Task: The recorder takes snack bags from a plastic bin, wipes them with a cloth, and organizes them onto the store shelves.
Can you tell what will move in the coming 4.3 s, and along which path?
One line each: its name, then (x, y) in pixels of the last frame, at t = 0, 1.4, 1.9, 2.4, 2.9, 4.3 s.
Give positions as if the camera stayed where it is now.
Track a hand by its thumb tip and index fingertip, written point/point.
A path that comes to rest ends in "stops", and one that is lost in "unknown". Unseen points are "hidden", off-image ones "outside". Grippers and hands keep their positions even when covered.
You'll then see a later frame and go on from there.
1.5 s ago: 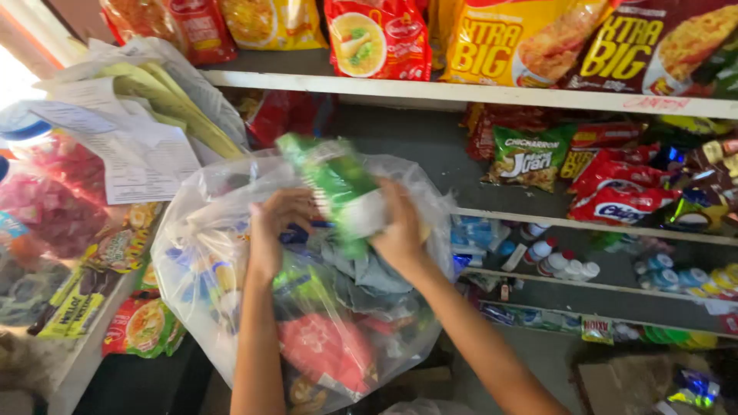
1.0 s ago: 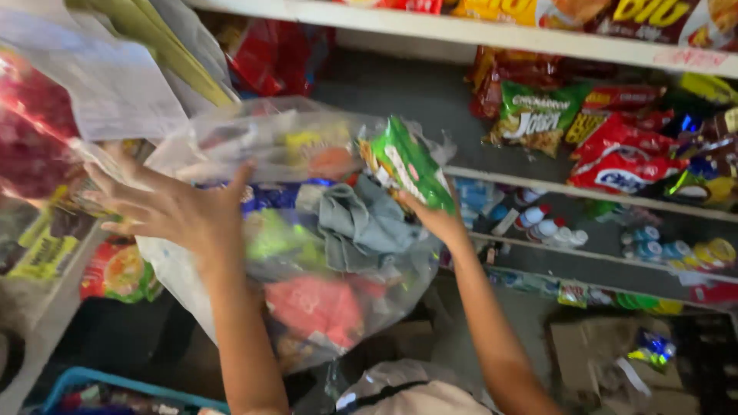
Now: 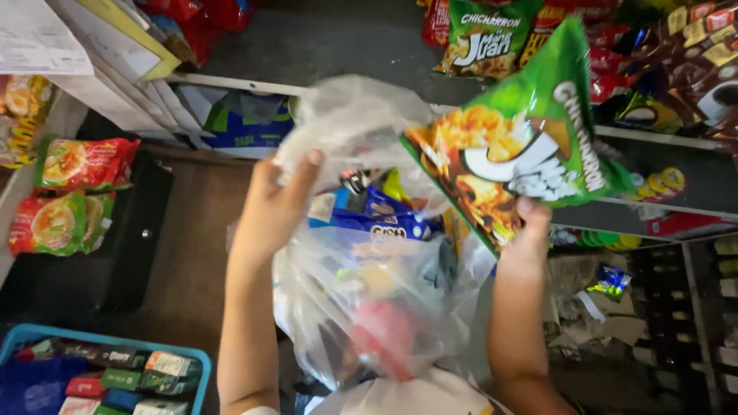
clear plastic bag of snacks: (369, 236) (393, 266) (350, 254) (378, 245) stops
green Mang Juan chicharron bag: (519, 150) (486, 211) (415, 224) (453, 159) (486, 91) (515, 94)
left hand: (313, 158)/(318, 161) (343, 209)/(348, 214) (328, 224)/(305, 212) (422, 160)/(409, 127) (478, 93)/(474, 46) (514, 97)/(528, 63)
right hand: (525, 200)/(520, 166) (490, 228)/(483, 213) (410, 227)/(415, 222) (463, 157)/(475, 134) (501, 99)/(529, 79) (586, 110)/(619, 101)

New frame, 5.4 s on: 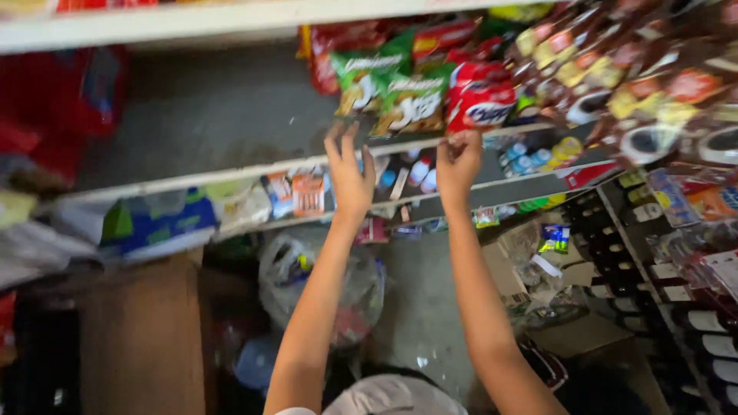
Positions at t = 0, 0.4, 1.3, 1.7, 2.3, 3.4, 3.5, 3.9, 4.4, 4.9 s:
clear plastic bag of snacks: (323, 286) (304, 280) (309, 282) (309, 290) (302, 317) stops
gray-blue cloth: hidden hidden hidden hidden (355, 266) (308, 264) (331, 232) (306, 286) (336, 258) (292, 282)
blue Fish Crackers bag: hidden hidden (307, 284) (311, 288) (293, 294) (318, 334) (325, 328) (315, 329) (302, 330) (245, 372)
left hand: (365, 151)/(355, 123) (290, 269)/(289, 270) (308, 298)/(298, 292) (313, 290)/(301, 292) (294, 298)/(291, 288) (302, 321)/(299, 297) (324, 326)/(307, 302) (259, 337)/(288, 298) (287, 326)/(290, 302) (296, 317)/(275, 293)
right hand: (442, 138)/(455, 138) (325, 279)/(324, 278) (322, 284)/(317, 282) (323, 300)/(330, 272) (326, 283)/(331, 268) (303, 284)/(300, 266) (328, 247)/(330, 233) (285, 368)/(308, 288) (319, 313)/(321, 286) (263, 376)/(252, 318)

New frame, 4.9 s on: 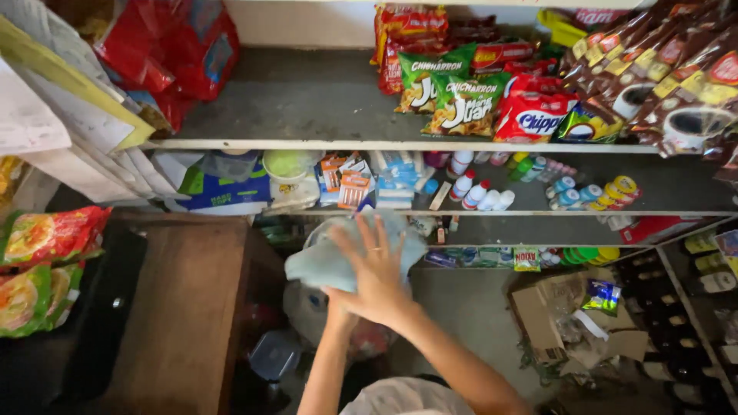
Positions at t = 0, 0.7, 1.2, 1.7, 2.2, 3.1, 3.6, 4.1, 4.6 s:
gray-blue cloth: (346, 254) (225, 252) (176, 309) stops
blue Fish Crackers bag: (290, 310) (182, 356) (148, 285) (481, 128) (519, 78) (514, 59) (519, 61) (515, 62) (467, 60)
left hand: (353, 267)/(339, 244) (215, 343)/(204, 332) (229, 298)/(178, 288) (433, 174)/(415, 152) (470, 119)/(460, 100) (491, 130)/(502, 93) (479, 129)/(501, 103) (480, 130)/(495, 111) (401, 170)/(397, 154)
right hand: (328, 289)/(333, 233) (223, 258)/(226, 240) (227, 317)/(204, 269) (452, 172)/(465, 156) (487, 143)/(513, 115) (503, 141)/(533, 115) (528, 135)/(550, 118) (527, 139)/(543, 128) (445, 167)/(451, 158)

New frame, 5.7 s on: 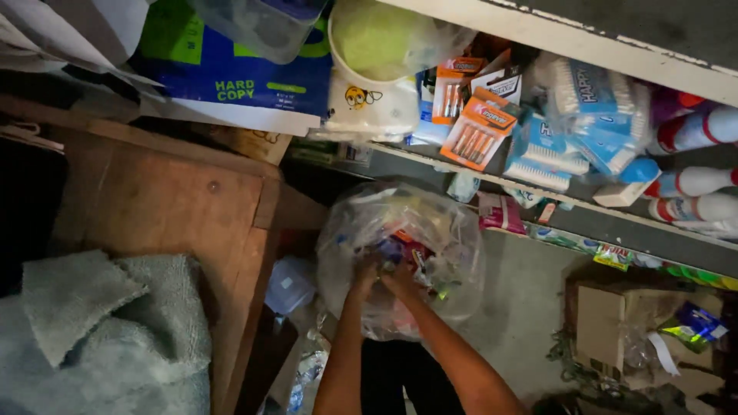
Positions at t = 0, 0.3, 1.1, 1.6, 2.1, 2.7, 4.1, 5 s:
gray-blue cloth: (104, 334) (104, 334) (104, 334) (256, 200) outside (412, 321) (2, 313) (52, 306)
blue Fish Crackers bag: (390, 251) (403, 252) (95, 290) (129, 255) (235, 219) (349, 181) outside outside
left hand: (386, 259)/(387, 252) (374, 258)/(384, 269) outside outside outside/(292, 364) outside unknown
right hand: (373, 268)/(378, 264) (389, 278)/(393, 273) outside (220, 382)/(246, 301) unknown

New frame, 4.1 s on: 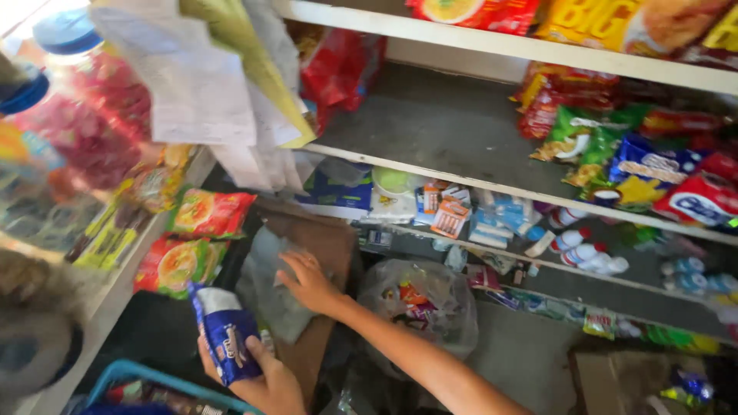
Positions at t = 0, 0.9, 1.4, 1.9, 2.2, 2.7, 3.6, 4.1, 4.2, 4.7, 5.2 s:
clear plastic bag of snacks: (417, 311) (417, 311) (417, 311) (417, 311) (417, 311) (421, 320) (425, 311) (430, 302) (430, 301) (438, 364) (438, 364)
gray-blue cloth: (274, 286) (284, 290) (289, 293) (289, 293) (289, 293) (289, 293) (289, 293) (289, 293) (289, 293) (289, 293) (263, 274)
blue Fish Crackers bag: (228, 334) (630, 142) (632, 138) (600, 130) stops
yellow and red striped Oishi bag: hidden hidden hidden hidden hidden hidden (413, 326) (412, 318) (422, 318) (420, 296) (269, 382)
left hand: (256, 336)/(210, 333) (576, 158)/(557, 133) (578, 175)/(556, 134) (428, 253)/(417, 242) (407, 309)/(402, 301) (415, 356)/(413, 345) (422, 340)/(403, 332) (423, 326)/(401, 307) (432, 326)/(409, 304) (430, 307)/(421, 293) (266, 383)/(256, 363)
right hand: (279, 275)/(280, 256) (611, 193)/(636, 180) (576, 201)/(598, 181) (489, 266)/(488, 259) (442, 309)/(440, 306) (431, 345)/(429, 338) (423, 337)/(422, 332) (418, 339)/(422, 331) (430, 335)/(437, 335) (459, 274)/(460, 263) (277, 296)/(282, 268)

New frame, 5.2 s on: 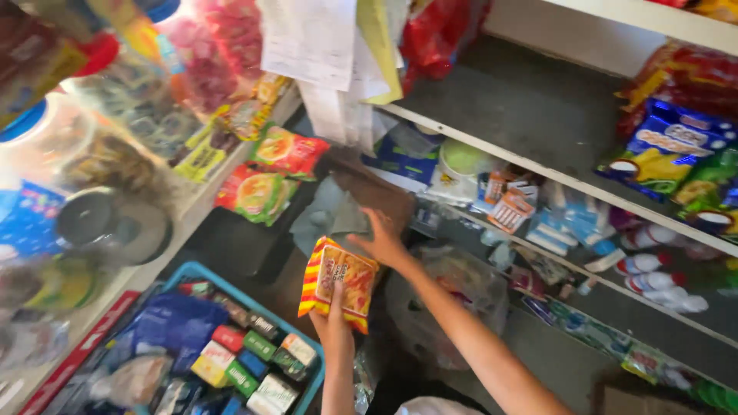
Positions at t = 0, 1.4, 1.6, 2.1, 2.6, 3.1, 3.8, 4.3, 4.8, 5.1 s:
gray-blue cloth: (329, 217) (474, 228) (413, 248) (438, 237) (452, 226) (367, 238) (360, 252) (360, 252) hidden hidden
blue Fish Crackers bag: (721, 213) (721, 213) (721, 213) (721, 213) (721, 213) (721, 213) (721, 213) (721, 213) (736, 229) (730, 224)
yellow and red striped Oishi bag: (339, 284) (418, 261) (478, 260) (405, 249) (419, 260) (422, 265) (414, 232) (614, 224) (690, 183) (688, 177)
left hand: (339, 282)/(331, 269) (414, 268)/(409, 254) (408, 258)/(402, 235) (375, 258)/(418, 239) (406, 267)/(411, 262) (382, 271)/(375, 253) (435, 265)/(399, 237) (590, 237)/(594, 207) (680, 199)/(646, 145) (678, 217)/(691, 159)
right hand: (352, 228)/(358, 208) (492, 238)/(505, 211) (422, 283)/(414, 254) (411, 294)/(438, 240) (454, 240)/(464, 226) (376, 269)/(368, 246) (404, 280)/(419, 231) (640, 245)/(663, 222) (708, 243)/outside (725, 247)/outside

